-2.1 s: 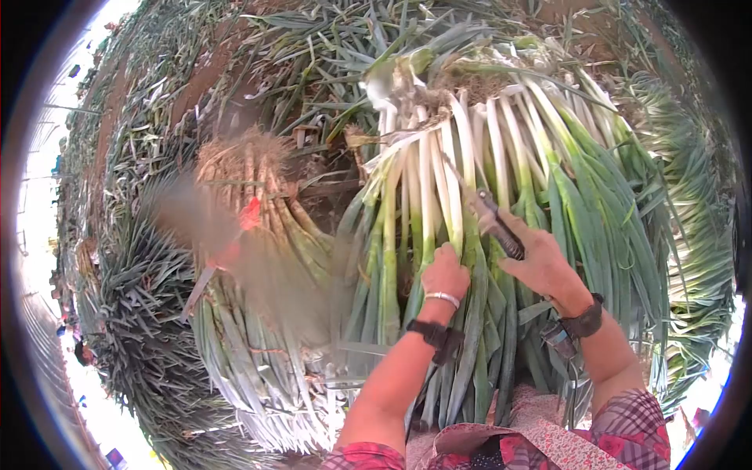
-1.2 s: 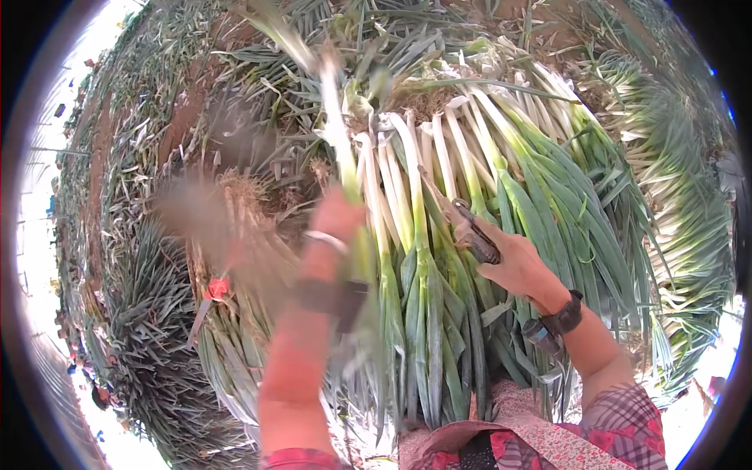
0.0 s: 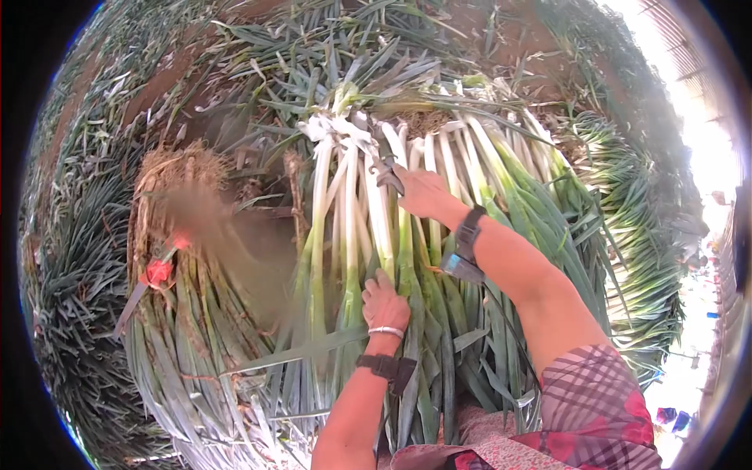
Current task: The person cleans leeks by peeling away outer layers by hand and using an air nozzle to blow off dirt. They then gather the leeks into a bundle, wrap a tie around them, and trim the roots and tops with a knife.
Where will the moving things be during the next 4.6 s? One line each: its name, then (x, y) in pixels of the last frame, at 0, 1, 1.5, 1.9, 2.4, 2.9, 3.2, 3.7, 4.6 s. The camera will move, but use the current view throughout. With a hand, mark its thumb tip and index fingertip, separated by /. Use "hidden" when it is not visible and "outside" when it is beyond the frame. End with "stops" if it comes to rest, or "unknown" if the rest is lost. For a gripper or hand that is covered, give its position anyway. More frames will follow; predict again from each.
air nozzle gun: (387, 174) (521, 275) (363, 327) (346, 314) (336, 307) (341, 287) (318, 298) (308, 244) (328, 317)
thin leek with brown outer skin: (300, 217) (300, 217) (300, 217) (300, 217) (300, 217) (301, 255) (287, 259) stops
left hand: (394, 295)/(377, 271) (401, 297)/(377, 269) (294, 292)/(284, 287) (338, 297)/(327, 296) (293, 310)/(300, 310) (307, 286)/(298, 286) (298, 288)/(290, 289) (305, 292)/(298, 289) (299, 298)/(292, 296)
right hand: (407, 198)/(398, 165) (527, 310)/(533, 263) (396, 355)/(374, 312) (377, 337)/(354, 299) (361, 329)/(346, 293) (360, 320)/(351, 281) (341, 322)/(327, 283) (332, 267)/(317, 231) (357, 329)/(334, 297)

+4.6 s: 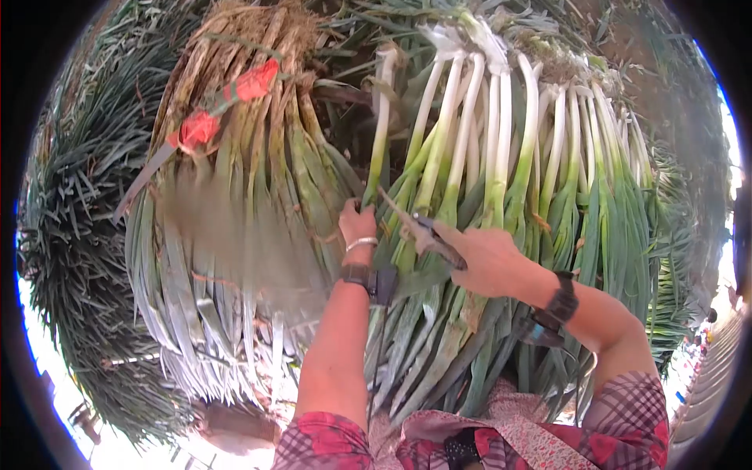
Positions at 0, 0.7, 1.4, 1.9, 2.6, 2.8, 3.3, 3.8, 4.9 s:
air nozzle gun: (430, 237) (420, 239) (407, 135) (429, 137) (449, 204) (437, 219) (506, 281) (503, 375) hidden
thin leek with brown outer skin: (377, 159) (368, 164) (373, 166) (384, 151) (414, 154) (414, 154) hidden hidden hidden
left hand: (370, 204)/(361, 200) (351, 199)/(345, 198) (359, 208)/(352, 187) (383, 185)/(369, 181) (355, 174)/(331, 155) (221, 174)/(178, 171) (192, 220)/(150, 225) (190, 218)/(148, 226) (192, 212)/(151, 223)
right hand: (462, 263)/(444, 215) (455, 265)/(435, 224) (432, 170)/(426, 128) (457, 175)/(445, 129) (476, 245)/(465, 189) (467, 263)/(453, 210) (520, 314)/(529, 262) (504, 408)/(522, 362) (396, 316)/(402, 312)

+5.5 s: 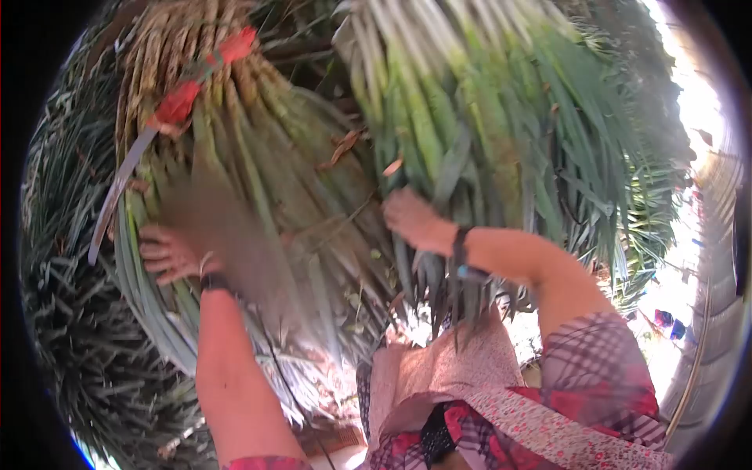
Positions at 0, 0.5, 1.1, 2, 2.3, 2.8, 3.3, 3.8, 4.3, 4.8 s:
long knife with red-wrapped handle: (174, 106) (174, 106) (174, 106) (174, 106) (172, 99) (191, 80) (293, 116) (231, 97) (243, 83) (228, 85)
leek leaf tie: hidden hidden hidden (188, 18) (188, 18) (188, 18) (188, 18) (188, 18) (188, 18) (158, 35)
left hand: (179, 206)/(141, 232) (180, 204)/(139, 230) (184, 206)/(140, 230) (135, 196)/(96, 199) (142, 165)/(118, 171) (157, 180)/(142, 195) (189, 9)/outside (197, 37)/(189, 40) stops
right hand: (402, 226)/(389, 214) (475, 242)/(465, 225) (471, 243)/(454, 229) (346, 241)/(343, 210) (328, 200)/(330, 168) (262, 147)/(252, 73) (295, 144)/(294, 154) (228, 118)/(231, 128) (240, 86)/(243, 99) (225, 111)/(236, 91)

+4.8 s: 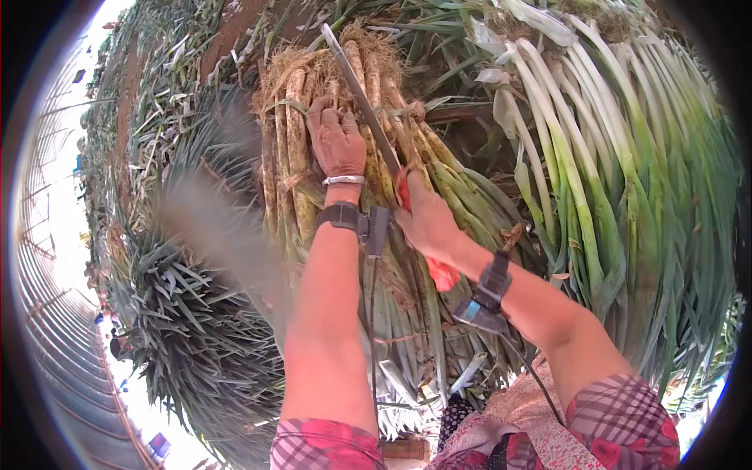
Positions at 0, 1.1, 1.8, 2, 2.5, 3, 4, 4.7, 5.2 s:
long knife with red-wrapped handle: (401, 179) (463, 385) (388, 408) (395, 408) (488, 361) (509, 329) (516, 334) (537, 311) (525, 263)
leek leaf tie: (300, 108) (396, 421) (375, 422) (375, 428) hidden hidden hidden hidden hidden
left hand: (345, 111)/(340, 115) (384, 408)/(379, 396) (388, 417)/(398, 417) (388, 429)/(398, 432) outside outside (506, 330)/(493, 325) outside (395, 469)/(393, 469)
right hand: (400, 210)/(410, 186) (462, 409)/(467, 400) (391, 413)/(385, 411) (403, 419)/(398, 413) (472, 407)/(468, 395) (483, 392)/(482, 382) (507, 351)/(510, 336) (533, 332)/(537, 319) (524, 288)/(530, 264)

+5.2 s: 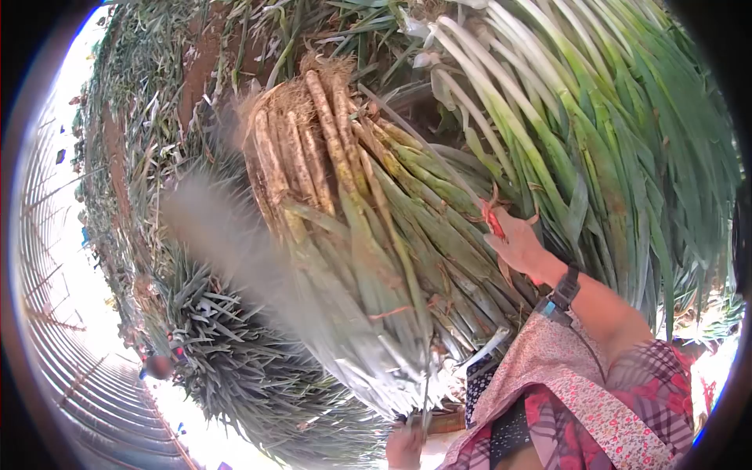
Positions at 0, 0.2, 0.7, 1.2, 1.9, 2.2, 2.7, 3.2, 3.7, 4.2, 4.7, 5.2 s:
long knife with red-wrapped handle: (489, 216) (478, 220) (463, 213) (425, 158) (474, 233) (475, 238) (413, 155) (480, 163) (427, 248) (310, 322) (261, 295) (289, 250)
left hand: (421, 426)/(420, 427) (381, 350)/(381, 346) (304, 202)/(279, 213) (306, 204)/(283, 208) (307, 203)/(283, 211) (308, 201)/(283, 210) (306, 201)/(285, 211) (306, 202)/(282, 210) (305, 202)/(281, 213) (335, 353)/(318, 340) (272, 310)/(254, 300) (294, 267)/(285, 263)
right hand: (491, 238)/(492, 216) (488, 248)/(485, 216) (469, 236)/(472, 207) (436, 176)/(441, 163) (469, 254)/(487, 243) (473, 256)/(489, 248) (414, 171)/(428, 162) (481, 176)/(493, 168) (424, 270)/(429, 270) (319, 341)/(324, 329) (366, 305)/(337, 282) (362, 303)/(347, 276)

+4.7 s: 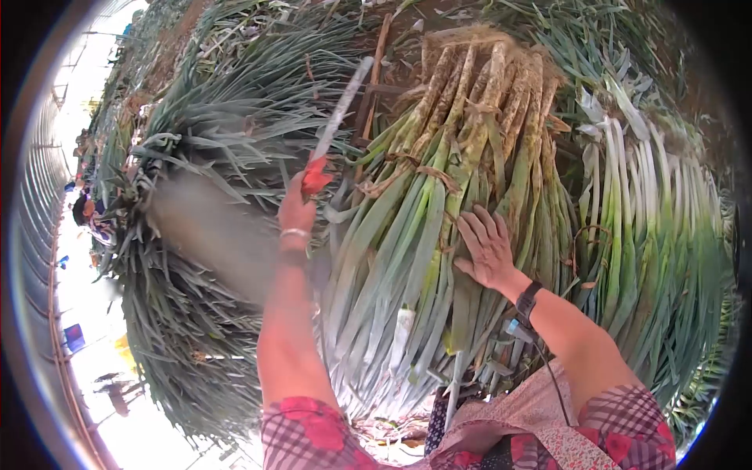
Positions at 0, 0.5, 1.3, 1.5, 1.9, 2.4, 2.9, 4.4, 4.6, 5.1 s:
long knife with red-wrapped handle: (315, 173) (356, 162) hidden hidden hidden hidden hidden hidden hidden hidden
knotted leaf tie with dry ends: (557, 125) (557, 125) (557, 125) (557, 120) (556, 128) (540, 126) (625, 264) (580, 390) (581, 389) (630, 465)
left hand: (309, 198)/(302, 171) (347, 181)/(337, 171) (474, 164)/(441, 144) (470, 165)/(438, 144) (466, 164)/(438, 142) (464, 165)/(440, 142) (474, 163)/(444, 142) (479, 171)/(450, 147) (519, 354)/(522, 345) outside
right hand: (458, 263)/(460, 219) (451, 259)/(457, 223) (567, 155)/(566, 146) (551, 133)/(550, 125) (556, 137)/(554, 145) (551, 133)/(549, 133) (661, 289)/(660, 301) (577, 443)/(576, 437) (565, 446)/(562, 434) outside

